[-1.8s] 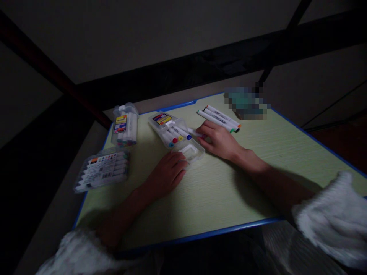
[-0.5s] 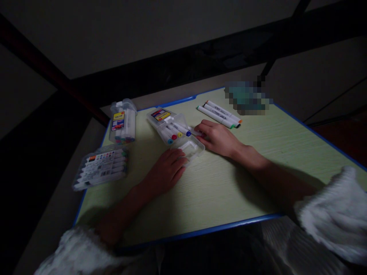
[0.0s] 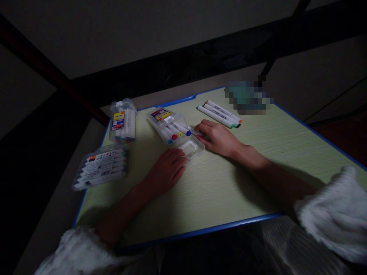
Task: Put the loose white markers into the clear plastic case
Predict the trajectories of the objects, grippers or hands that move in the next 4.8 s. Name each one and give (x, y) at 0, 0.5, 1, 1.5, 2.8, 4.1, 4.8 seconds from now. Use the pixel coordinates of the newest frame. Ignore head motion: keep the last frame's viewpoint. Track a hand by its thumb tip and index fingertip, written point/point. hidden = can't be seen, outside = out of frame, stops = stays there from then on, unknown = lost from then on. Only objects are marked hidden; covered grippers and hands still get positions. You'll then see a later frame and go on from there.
white marker with pink cap: (196, 132) (196, 132) (197, 128) (198, 124) (218, 105) (193, 120) (186, 122)
right hand: (197, 137)/(195, 135) (197, 137)/(195, 136) (200, 132)/(197, 131) (203, 128)/(198, 128) (234, 104)/(262, 69) (202, 128)/(207, 115) (196, 130)/(196, 123)

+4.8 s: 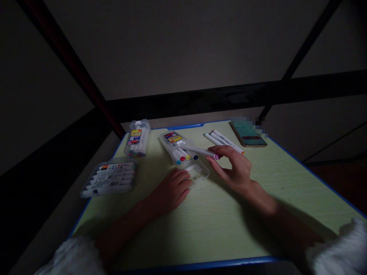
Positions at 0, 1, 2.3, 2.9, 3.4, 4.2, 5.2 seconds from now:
white marker with pink cap: (201, 151) (192, 154) (188, 152) (187, 151) (186, 150) stops
right hand: (208, 159)/(210, 154) (202, 164)/(197, 164) (198, 164)/(190, 159) (198, 164)/(189, 158) (197, 164)/(189, 156) stops

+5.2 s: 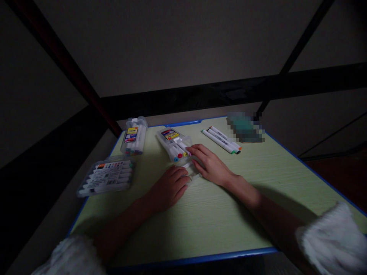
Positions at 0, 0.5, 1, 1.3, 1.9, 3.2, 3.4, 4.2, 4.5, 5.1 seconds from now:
right hand: (194, 161)/(184, 151) (195, 162)/(187, 155) (195, 161)/(185, 152) (195, 162)/(186, 150) (195, 162)/(185, 149) (196, 161)/(186, 150) (196, 162)/(186, 150) (197, 160)/(188, 151) (201, 155)/(195, 146) (209, 153)/(206, 144)

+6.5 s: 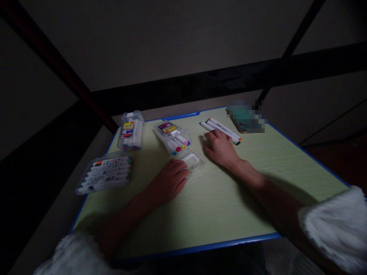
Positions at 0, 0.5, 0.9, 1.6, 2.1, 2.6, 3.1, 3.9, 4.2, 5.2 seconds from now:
right hand: (208, 145)/(205, 138) (208, 146)/(204, 138) (206, 146)/(202, 142) (203, 148)/(201, 146) stops

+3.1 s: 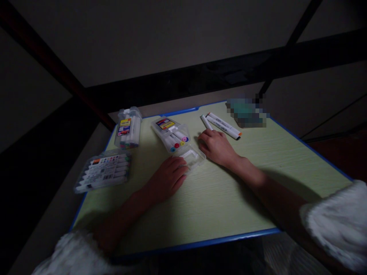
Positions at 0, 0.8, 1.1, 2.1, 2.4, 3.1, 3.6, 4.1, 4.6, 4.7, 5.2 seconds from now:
right hand: (202, 143)/(199, 142) (202, 144)/(199, 142) (202, 144)/(199, 142) (202, 144)/(199, 143) (201, 144)/(200, 143) (201, 145)/(200, 143) (201, 145)/(200, 144) (213, 139)/(204, 135) (212, 139)/(210, 131) stops

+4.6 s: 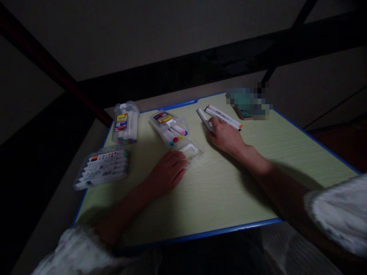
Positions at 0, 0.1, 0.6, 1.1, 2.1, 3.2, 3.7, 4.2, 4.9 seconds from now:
white marker with green cap: (206, 121) (206, 121) (204, 122) (199, 121) (200, 125) (204, 127) (203, 127) (202, 128) (214, 134)
right hand: (212, 132)/(210, 124) (211, 132)/(210, 123) (211, 130)/(209, 122) (207, 126)/(204, 123) (203, 130)/(196, 124) (206, 135)/(205, 133) (206, 137)/(204, 135) (206, 139)/(203, 138) (219, 143)/(220, 146)

